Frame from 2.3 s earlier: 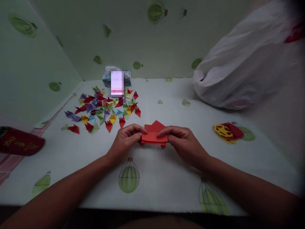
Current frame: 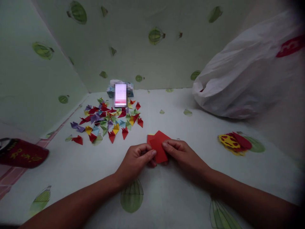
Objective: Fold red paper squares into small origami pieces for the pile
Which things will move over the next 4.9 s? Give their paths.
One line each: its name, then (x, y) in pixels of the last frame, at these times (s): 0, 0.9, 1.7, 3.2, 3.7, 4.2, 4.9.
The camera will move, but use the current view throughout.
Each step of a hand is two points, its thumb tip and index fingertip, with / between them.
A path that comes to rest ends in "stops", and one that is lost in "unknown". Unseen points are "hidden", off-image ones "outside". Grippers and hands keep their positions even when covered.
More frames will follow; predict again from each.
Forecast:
red origami paper: (159, 151) (158, 153) (160, 150) (160, 159) (159, 158) (157, 151) (157, 150)
left hand: (159, 150)/(156, 158) (158, 150)/(154, 160) (157, 152)/(156, 162) (159, 156)/(152, 165) (155, 153)/(154, 162) (150, 141)/(151, 147) (155, 149)/(152, 154)
right hand: (160, 142)/(164, 158) (159, 147)/(166, 159) (163, 145)/(169, 157) (159, 149)/(167, 162) (160, 152)/(165, 163) (161, 148)/(165, 154) (161, 148)/(164, 153)

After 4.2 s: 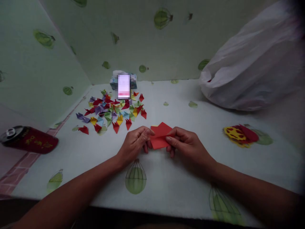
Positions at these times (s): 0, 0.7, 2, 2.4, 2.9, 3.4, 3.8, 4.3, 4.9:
red origami paper: (160, 141) (160, 140) (159, 143) (160, 143) (160, 143) (160, 143) (160, 143) (160, 143) (160, 147)
left hand: (153, 130)/(154, 137) (158, 138)/(155, 143) (156, 141)/(156, 138) (156, 141)/(155, 138) (155, 141)/(157, 138) (156, 141)/(159, 138) (157, 142)/(159, 139) (157, 142)/(159, 139) (158, 143)/(155, 144)
right hand: (164, 137)/(168, 143) (164, 138)/(167, 142) (162, 140)/(164, 145) (162, 140)/(164, 144) (162, 139)/(165, 144) (162, 140)/(165, 144) (162, 140)/(165, 144) (161, 140)/(165, 145) (161, 143)/(163, 146)

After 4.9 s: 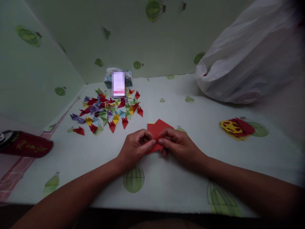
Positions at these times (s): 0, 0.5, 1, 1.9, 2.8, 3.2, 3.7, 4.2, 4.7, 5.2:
red origami paper: (156, 145) (156, 145) (156, 145) (155, 148) (154, 146) (157, 145) (157, 148) (155, 141) stops
left hand: (155, 141)/(152, 142) (153, 141)/(151, 143) (152, 141)/(150, 144) (156, 142)/(155, 144) (153, 138)/(152, 144) (156, 139)/(154, 142) (155, 137)/(153, 144) (150, 131)/(149, 141) (152, 133)/(150, 138) (153, 135)/(151, 141)
right hand: (157, 140)/(159, 144) (157, 141)/(159, 144) (156, 141)/(160, 146) (157, 142)/(163, 149) (155, 140)/(166, 152) (156, 141)/(158, 147) (155, 147)/(164, 152) (160, 136)/(164, 140) stops

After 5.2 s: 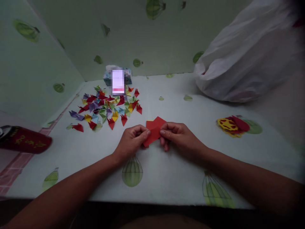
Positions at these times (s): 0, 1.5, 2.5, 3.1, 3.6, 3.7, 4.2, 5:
red origami paper: (152, 136) (152, 139) (153, 141) stops
left hand: (152, 131)/(150, 137) (153, 135)/(150, 133) (154, 135)/(152, 134) (153, 137)/(153, 136) (154, 134)/(154, 134) (155, 133)/(155, 134) (156, 136)/(156, 139) (155, 134)/(153, 140)
right hand: (158, 130)/(162, 137) (158, 135)/(158, 133) (159, 136)/(158, 133) (161, 137)/(157, 137) (162, 138)/(157, 139) (161, 138)/(157, 139) (162, 138)/(157, 139) (160, 137)/(158, 135)

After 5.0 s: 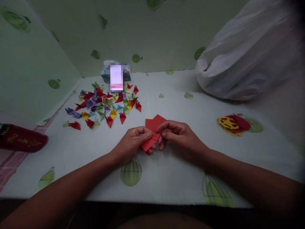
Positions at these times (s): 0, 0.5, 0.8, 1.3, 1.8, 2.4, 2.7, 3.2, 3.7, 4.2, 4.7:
left hand: (155, 132)/(153, 139) (157, 136)/(156, 138) (154, 137)/(153, 138) (152, 137)/(157, 140) (152, 138)/(154, 137) (154, 135)/(152, 132) (153, 135)/(151, 133) (152, 134)/(150, 133) (153, 134)/(149, 132) (153, 135)/(152, 133) (154, 135)/(153, 133)
right hand: (159, 136)/(158, 134) (156, 133)/(164, 142) (156, 133)/(165, 142) (156, 134)/(166, 143) (156, 131)/(166, 142) (159, 134)/(161, 132) (159, 134)/(160, 132) (161, 134)/(162, 133) (159, 133)/(161, 130) (161, 134)/(161, 134) (162, 135)/(159, 136)

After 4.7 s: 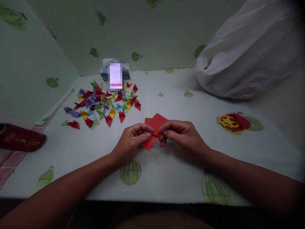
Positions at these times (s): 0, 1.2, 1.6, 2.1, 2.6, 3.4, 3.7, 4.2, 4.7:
red origami paper: (150, 140) (152, 143) (151, 140) (150, 139) (151, 139) (151, 132) (151, 127) (152, 133) (152, 133)
left hand: (154, 134)/(152, 132) (156, 136)/(154, 133) (154, 132)/(151, 139) (154, 131)/(151, 136) (154, 134)/(152, 139) (144, 120)/(148, 130) (157, 134)/(153, 136) (156, 135)/(152, 137) (155, 135)/(150, 139)
right hand: (162, 134)/(159, 135) (153, 137)/(164, 146) (156, 129)/(163, 142) (157, 133)/(161, 140) (154, 132)/(162, 143) (158, 128)/(164, 138) (154, 131)/(160, 138) (155, 134)/(159, 134) (156, 137)/(159, 138)

